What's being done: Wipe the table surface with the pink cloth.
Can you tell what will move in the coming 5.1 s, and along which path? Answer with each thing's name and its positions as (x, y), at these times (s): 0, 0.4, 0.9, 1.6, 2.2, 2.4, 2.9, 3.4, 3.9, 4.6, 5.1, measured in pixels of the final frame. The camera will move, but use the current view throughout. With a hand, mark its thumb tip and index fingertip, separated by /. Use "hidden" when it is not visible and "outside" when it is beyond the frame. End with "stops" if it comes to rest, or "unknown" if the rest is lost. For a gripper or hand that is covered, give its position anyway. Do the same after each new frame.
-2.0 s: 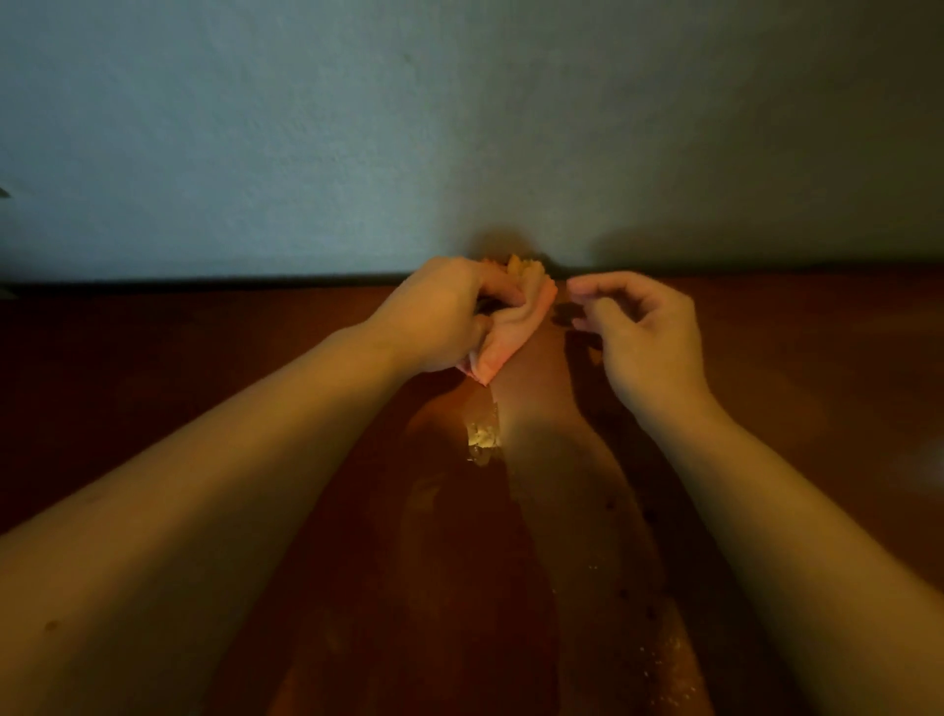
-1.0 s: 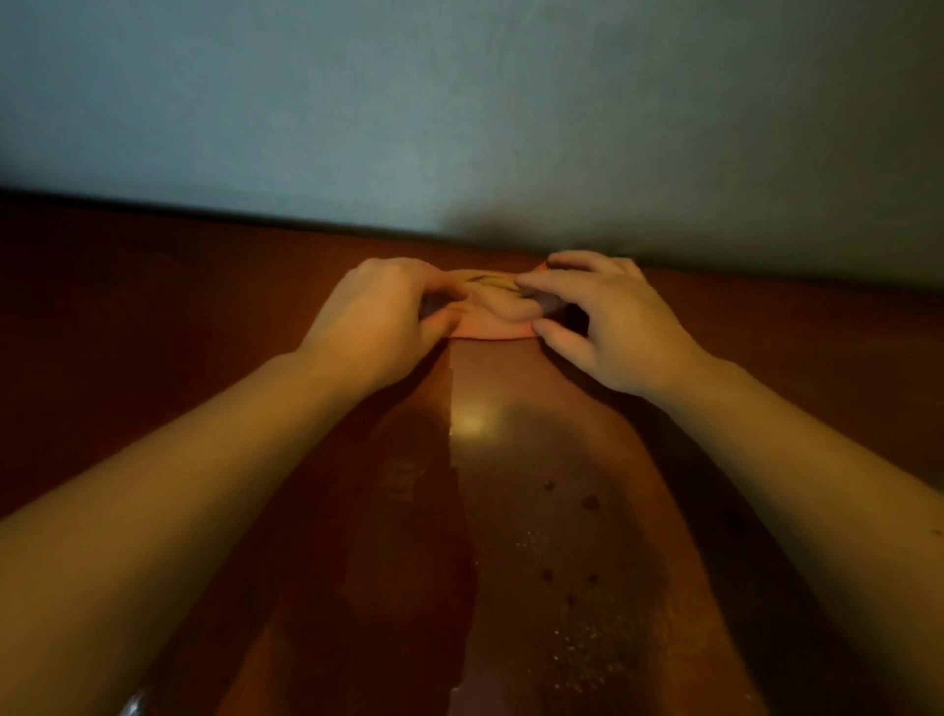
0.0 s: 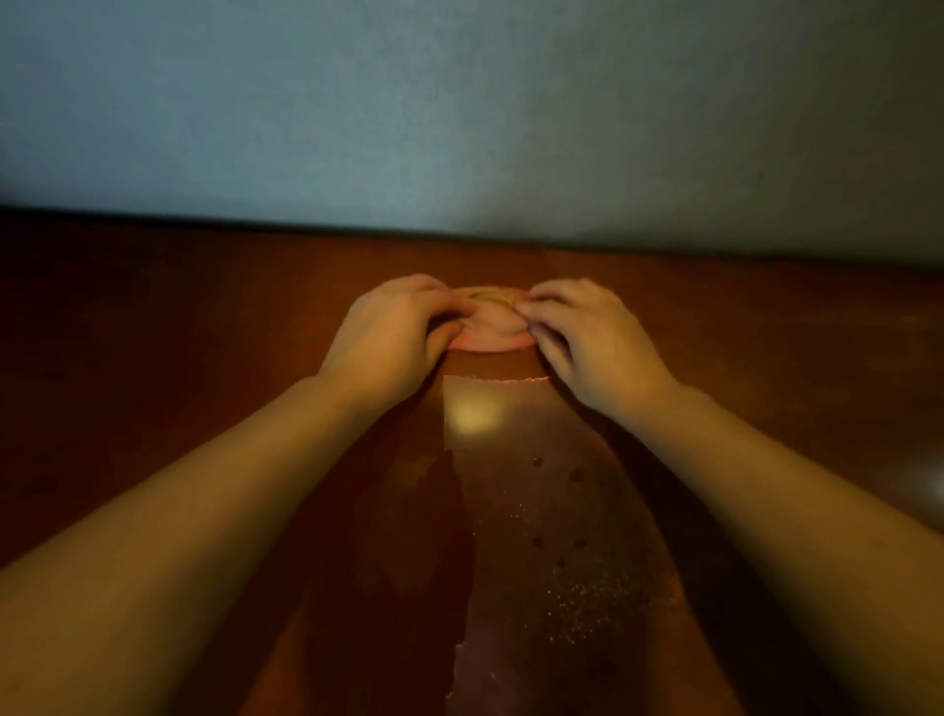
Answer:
pink cloth: (491, 320) (492, 361) (496, 365) (500, 370) (514, 452) (519, 433) (509, 462) (506, 523) (519, 542) (512, 535) (503, 546)
left hand: (459, 323)/(468, 305) (450, 366)/(466, 342) (455, 364)/(472, 344) (462, 364)/(472, 347) (470, 451)/(488, 436) (484, 429)/(500, 414) (468, 459)/(482, 442) (470, 522)/(485, 502) (480, 535)/(494, 515) (467, 538)/(502, 498) (462, 550)/(497, 524)
right hand: (537, 329)/(521, 309) (539, 378)/(527, 357) (545, 383)/(526, 361) (545, 382)/(526, 358) (567, 472)/(547, 440) (573, 453)/(559, 421) (559, 484)/(545, 452) (560, 547)/(543, 508) (570, 565)/(552, 528) (566, 541)/(539, 508) (558, 567)/(528, 538)

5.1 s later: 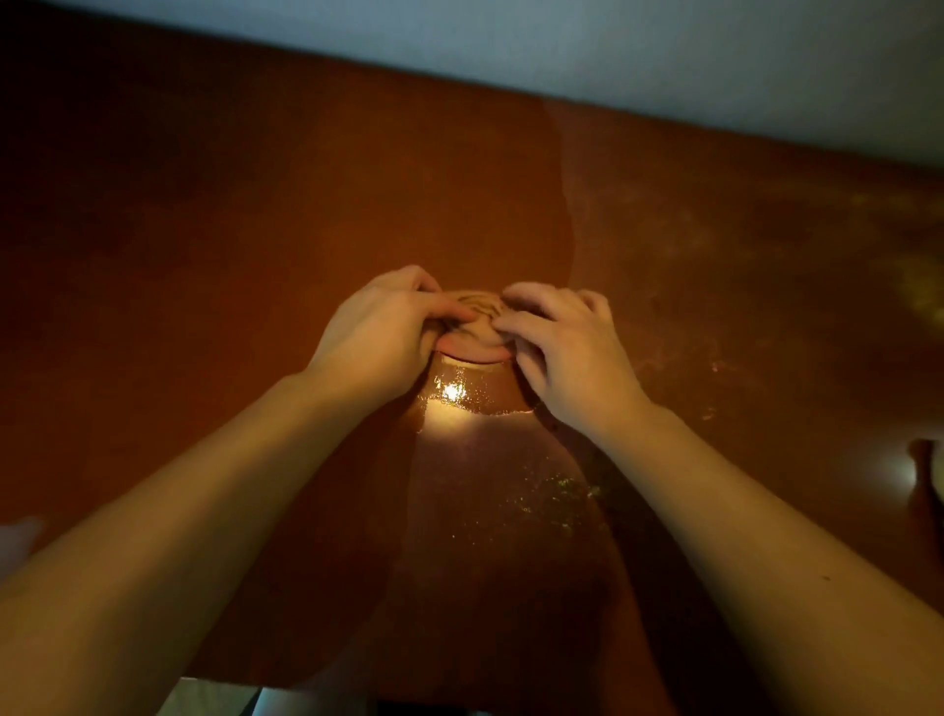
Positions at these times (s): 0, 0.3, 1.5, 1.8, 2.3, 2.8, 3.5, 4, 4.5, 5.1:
pink cloth: (476, 325) (457, 397) (469, 421) (507, 409) (495, 421) (443, 429) (428, 530) (420, 543) (429, 529) (420, 585)
left hand: (442, 319)/(473, 306) (418, 400)/(446, 384) (446, 407)/(467, 390) (482, 403)/(511, 379) (468, 417)/(499, 399) (414, 424)/(437, 403) (387, 548)/(410, 522) (384, 547)/(414, 523) (394, 522)/(421, 498) (385, 607)/(403, 575)
right hand: (521, 348)/(498, 324) (502, 426)/(469, 399) (512, 451)/(488, 418) (551, 423)/(527, 396) (536, 429)/(507, 406) (484, 436)/(458, 409) (473, 561)/(450, 531) (472, 577)/(448, 545) (478, 544)/(453, 516) (476, 605)/(452, 576)

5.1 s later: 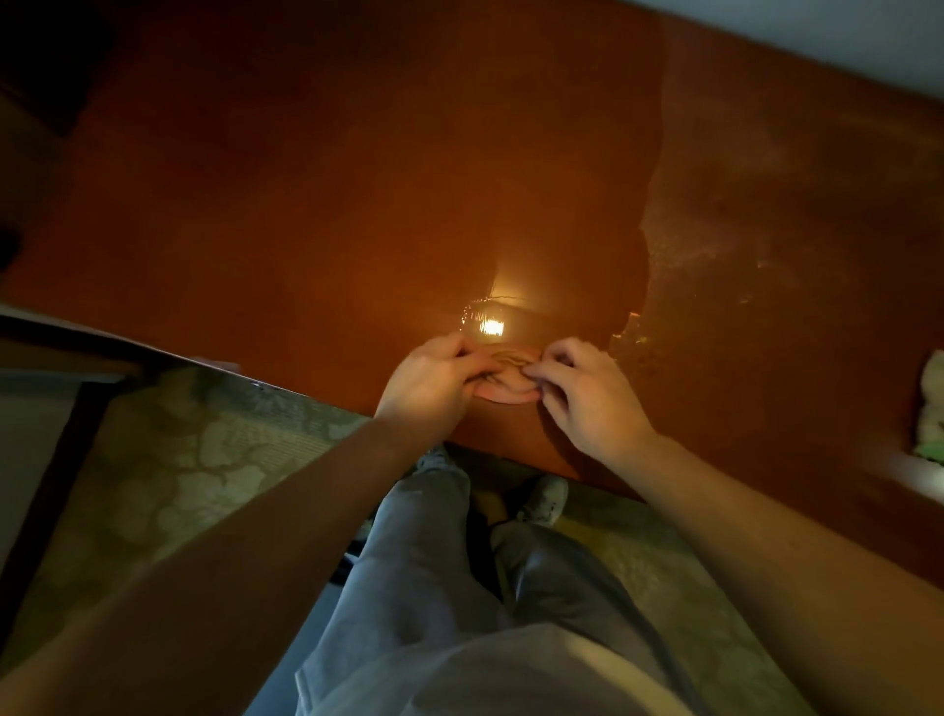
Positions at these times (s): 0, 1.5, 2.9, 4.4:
pink cloth: (506, 375) (493, 381) (524, 441) (577, 433)
left hand: (483, 380)/(496, 366) (472, 383)/(484, 370) (528, 442)/(517, 442) (564, 422)/(592, 415)
right hand: (543, 396)/(528, 377) (525, 372)/(504, 367) (525, 404)/(506, 419) (576, 458)/(589, 440)

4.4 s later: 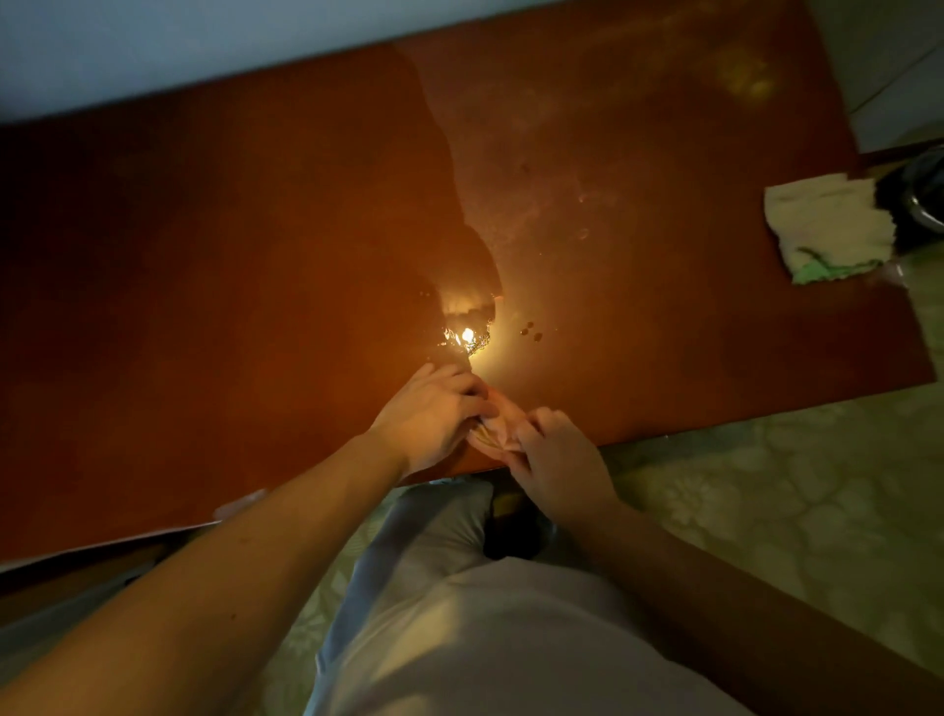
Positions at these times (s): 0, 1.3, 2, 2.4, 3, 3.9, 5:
pink cloth: (496, 425) (514, 381) (493, 336) (515, 340) (499, 291) (482, 287) (498, 211)
left hand: (478, 423)/(501, 403) (491, 391)/(501, 358) (465, 345)/(471, 322) (488, 349)/(491, 325) (472, 300)/(477, 285) (456, 294)/(468, 275) (464, 223)/(474, 208)
right hand: (505, 446)/(511, 424) (548, 382)/(539, 376) (526, 330)/(518, 324) (544, 337)/(538, 328) (531, 287)/(520, 280) (521, 295)/(510, 290) (529, 211)/(522, 208)

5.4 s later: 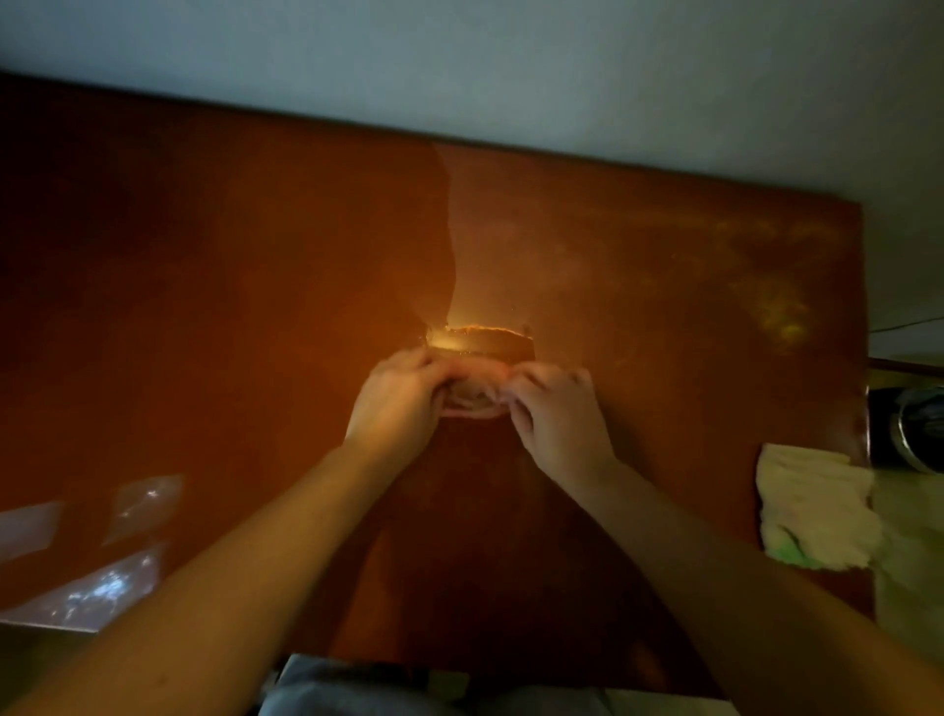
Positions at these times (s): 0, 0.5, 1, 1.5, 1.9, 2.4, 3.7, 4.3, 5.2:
pink cloth: (475, 387) (471, 372) (478, 359) (475, 350) (469, 353) (474, 324) (489, 234) (480, 236) (477, 212)
left hand: (437, 393)/(454, 377) (444, 365)/(461, 350) (442, 356)/(456, 345) (446, 345)/(464, 325) (433, 361)/(450, 338) (442, 325)/(458, 305) (459, 226)/(472, 210) (452, 235)/(462, 215) (449, 207)/(461, 191)
right hand: (511, 403)/(504, 394) (505, 390)/(500, 374) (511, 379)/(504, 363) (509, 368)/(503, 352) (500, 368)/(498, 356) (506, 339)/(500, 322) (520, 238)/(510, 220) (511, 236)/(503, 222) (505, 229)/(499, 211)

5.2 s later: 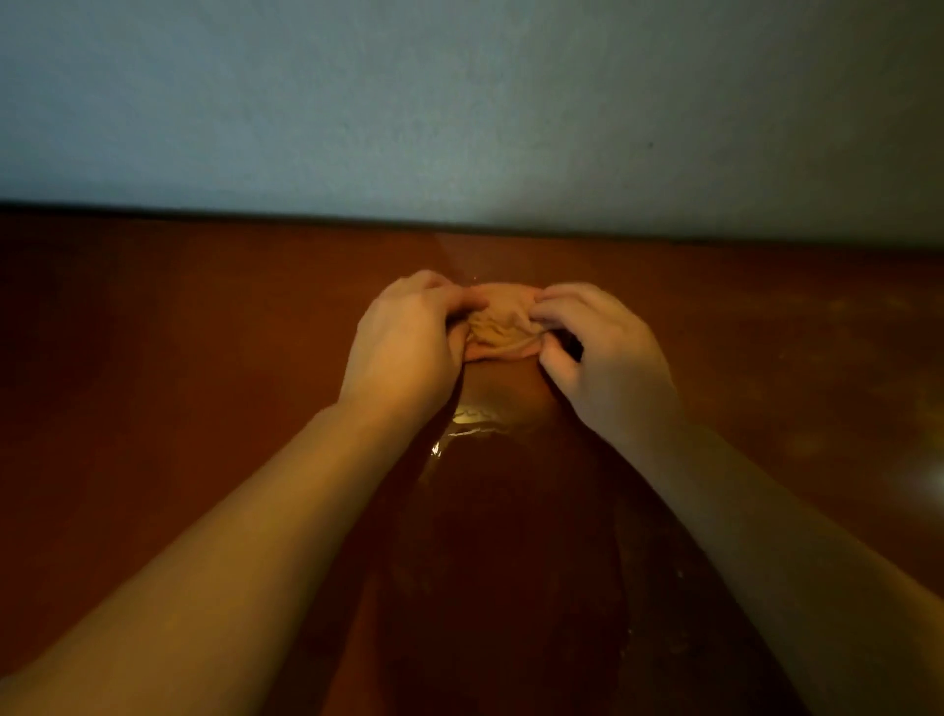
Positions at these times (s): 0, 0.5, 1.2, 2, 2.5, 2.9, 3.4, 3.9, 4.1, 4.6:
pink cloth: (503, 322) (495, 289) (461, 296) (561, 276) (619, 282) (600, 288) (615, 287) (636, 302) (637, 324) (634, 327)
left hand: (465, 319)/(479, 295) (456, 292)/(469, 268) (435, 286)/(428, 254) (540, 279)/(568, 255) (593, 273)/(607, 263) (584, 309)/(588, 274) (588, 306)/(594, 272) (588, 305)/(618, 278) (611, 326)/(618, 297) (592, 339)/(601, 315)
right hand: (545, 342)/(533, 318) (533, 305)/(526, 290) (493, 315)/(486, 297) (623, 311)/(613, 292) (703, 282)/(683, 249) (639, 265)/(590, 241) (655, 272)/(612, 247) (683, 331)/(667, 293) (683, 339)/(670, 304) (687, 348)/(666, 321)

